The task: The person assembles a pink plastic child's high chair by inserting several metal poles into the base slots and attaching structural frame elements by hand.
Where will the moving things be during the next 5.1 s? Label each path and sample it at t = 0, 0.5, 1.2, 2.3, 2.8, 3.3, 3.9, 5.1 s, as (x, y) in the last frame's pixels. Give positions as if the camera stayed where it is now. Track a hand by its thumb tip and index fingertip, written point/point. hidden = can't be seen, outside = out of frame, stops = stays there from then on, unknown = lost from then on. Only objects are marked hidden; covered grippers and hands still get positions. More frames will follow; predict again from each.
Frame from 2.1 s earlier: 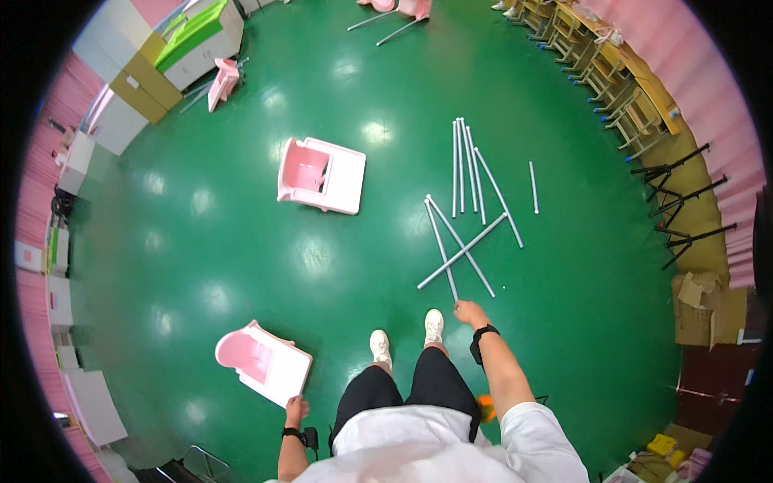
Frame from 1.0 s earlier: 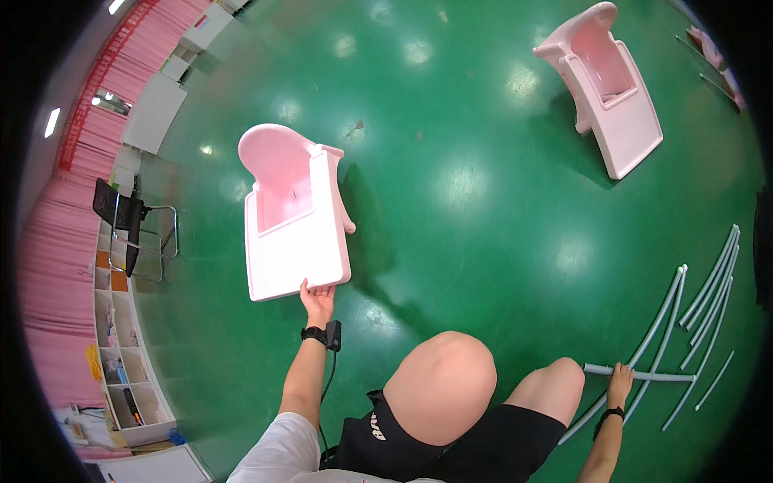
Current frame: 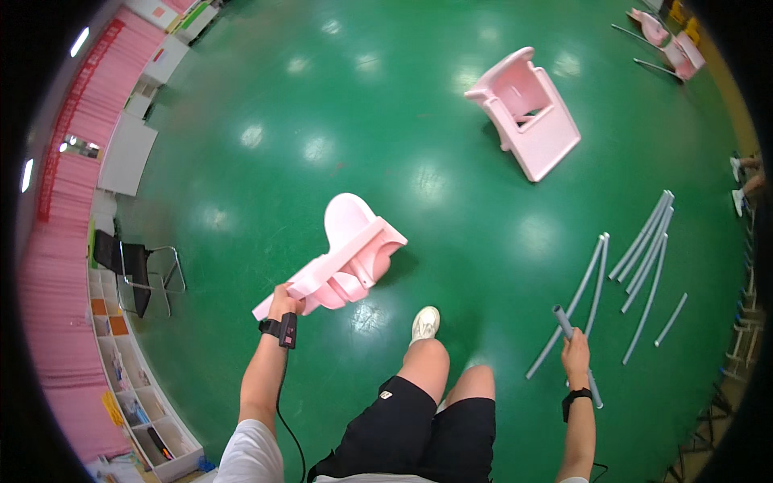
pink high chair seat with tray: (343, 260) (485, 349) (530, 354) (519, 438) (551, 405) (508, 318) (474, 186) (529, 272)
gray metal leg pole: (579, 356) outside outside outside (619, 454) outside outside outside
left hand: (297, 283)/(299, 280) (378, 385)/(386, 380) (440, 441)/(449, 437) (409, 453)/(403, 410) (506, 431)/(534, 408) (596, 321)/(608, 286) unknown
right hand: (562, 337)/(567, 328) (517, 437)/(529, 424) (546, 472)/(594, 442) (517, 454)/(521, 438) (587, 442)/(597, 416) (626, 469)/(653, 459) outside (668, 477)/outside

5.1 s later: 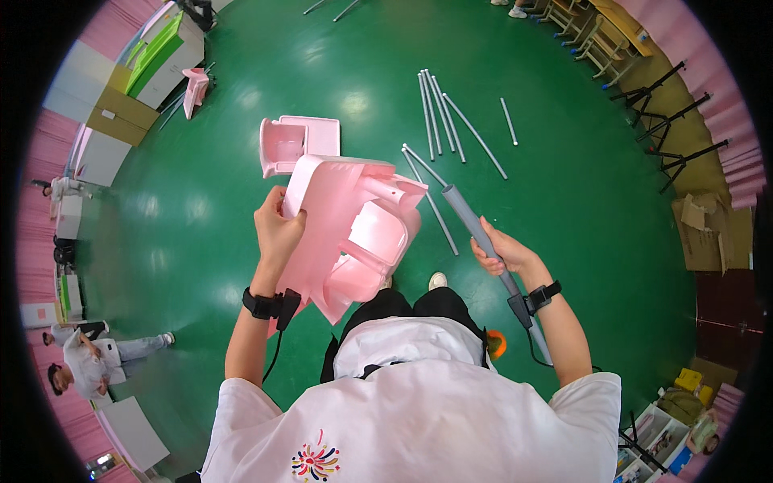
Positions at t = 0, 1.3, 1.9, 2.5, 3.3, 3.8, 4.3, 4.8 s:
pink high chair seat with tray: (348, 232) (350, 230) (353, 233) (350, 233) (354, 231) (367, 228) (376, 228) (379, 227)
gray metal leg pole: (502, 273) (487, 246) (475, 247) (497, 261) (522, 262) (534, 273) (527, 289) (530, 293)
left hand: (300, 208)/(293, 200) (305, 213)/(298, 202) (295, 218)/(289, 207) (288, 219)/(282, 209) (299, 232)/(289, 219) (331, 251)/(316, 234) (338, 259)/(324, 243) (346, 266)/(336, 246)
right hand: (481, 218)/(486, 256) (461, 244)/(478, 247) (452, 232)/(460, 226) (444, 255)/(449, 251) (447, 235)/(458, 233) (433, 232)/(449, 231) (435, 229)/(440, 236) (445, 243)/(444, 249)

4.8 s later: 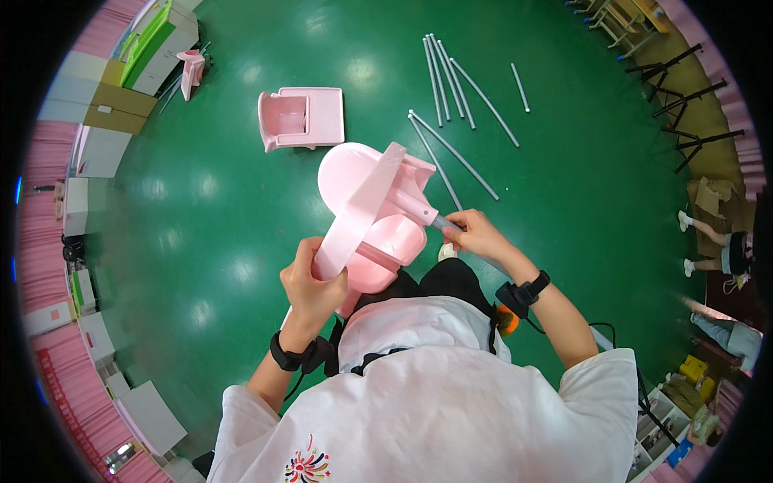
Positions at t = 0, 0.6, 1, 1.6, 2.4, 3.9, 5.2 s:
pink high chair seat with tray: (368, 221) (369, 224) (366, 226) (366, 227) (371, 226) (374, 227) (387, 221)
left hand: (336, 263)/(325, 245) (340, 264)/(327, 248) (345, 272)/(332, 253) (339, 267)/(327, 251) (344, 265)/(333, 250) (349, 266)/(337, 249) (335, 237)/(325, 218)
right hand: (442, 229)/(441, 234) (436, 220)/(440, 234) (436, 220)/(439, 233) (439, 224)/(438, 238) (444, 230)/(444, 243) (445, 229)/(444, 239) (468, 242)/(468, 215)

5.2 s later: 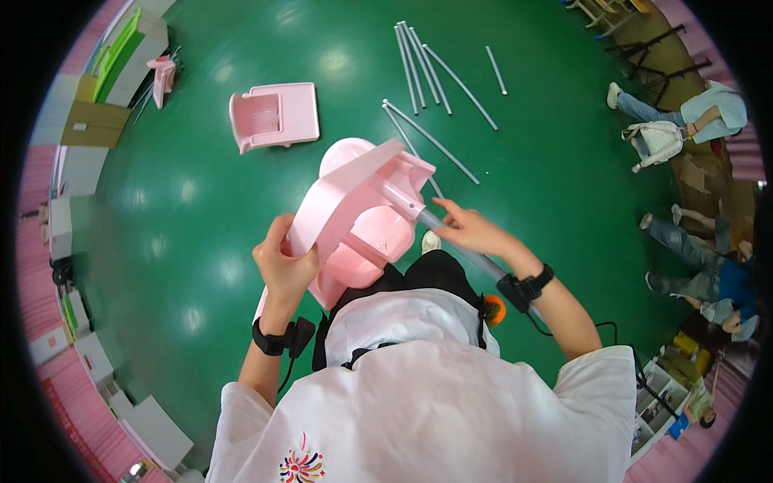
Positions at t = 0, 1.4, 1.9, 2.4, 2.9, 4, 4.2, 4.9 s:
pink high chair seat with tray: (359, 217) (276, 218) (273, 241) (270, 247) (278, 237) (282, 190) (286, 196) (423, 186)
gray metal leg pole: (501, 274) (375, 182) (381, 202) (365, 182) (391, 213) (398, 162) (412, 171) (544, 251)
gray metal leg pole: (407, 140) (407, 140) (409, 143) (389, 155) (392, 151) (437, 192) (445, 234) (436, 192)
left hand: (307, 238)/(295, 220) (247, 243)/(235, 234) (231, 258)/(212, 259) (230, 271)/(214, 265) (233, 257)/(218, 252) (272, 198)/(262, 194) (275, 191)/(266, 183) (373, 208)/(363, 200)
right hand: (445, 230)/(443, 202) (451, 219)/(454, 216) (434, 206)/(441, 202) (430, 221)/(432, 216) (417, 201)/(419, 198) (458, 226)/(462, 225) (441, 244)/(447, 245) (365, 194)/(372, 201)

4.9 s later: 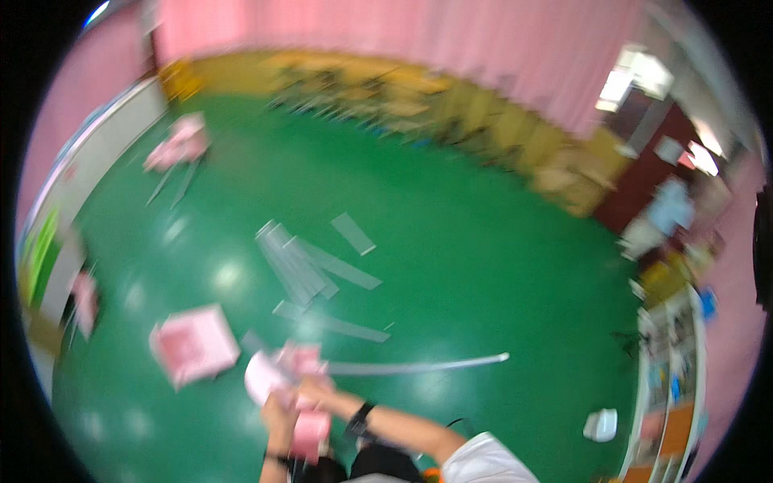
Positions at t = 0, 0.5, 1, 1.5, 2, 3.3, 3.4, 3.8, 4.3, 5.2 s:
pink high chair seat with tray: (294, 396) (285, 399) (268, 426) (265, 453) (241, 458) (235, 470) stops
gray metal leg pole: (417, 366) (415, 396) (389, 382) (312, 346) (261, 331) (201, 327) (200, 330) (197, 336) (200, 335) (205, 337)
gray metal leg pole: (312, 394) (292, 400) (304, 406) (366, 416) (348, 424) (372, 431) (369, 426) (368, 400) (365, 400) (365, 381)
left hand: (268, 432)/(259, 430) (292, 466)/(288, 450) (288, 455)/(283, 447) (277, 452)/(263, 456) (242, 468)/(230, 475) (234, 480)/outside stops
right hand: (261, 426)/(271, 428) (271, 398)/(284, 404) (283, 380)/(286, 381) (345, 414)/(348, 397) (332, 432)/(324, 417) (342, 453)/(350, 448) (342, 450)/(352, 444) (339, 437)/(349, 423) (334, 437)/(343, 425) (334, 444)/(344, 428)

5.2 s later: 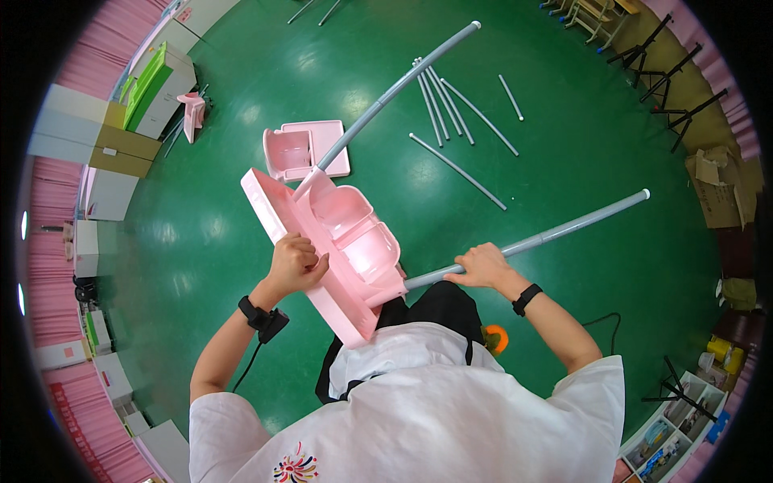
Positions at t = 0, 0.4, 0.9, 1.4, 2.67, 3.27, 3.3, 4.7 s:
gray metal leg pole: (529, 243) (519, 232) (515, 233) (516, 228) (513, 232) (514, 229) (514, 229) (514, 235)
left hand: (324, 257)/(304, 271) (328, 258)/(306, 273) (332, 256)/(310, 271) (332, 256)/(310, 271) stops
right hand: (448, 279)/(468, 271) (421, 289)/(443, 278) (415, 290)/(435, 279) stops

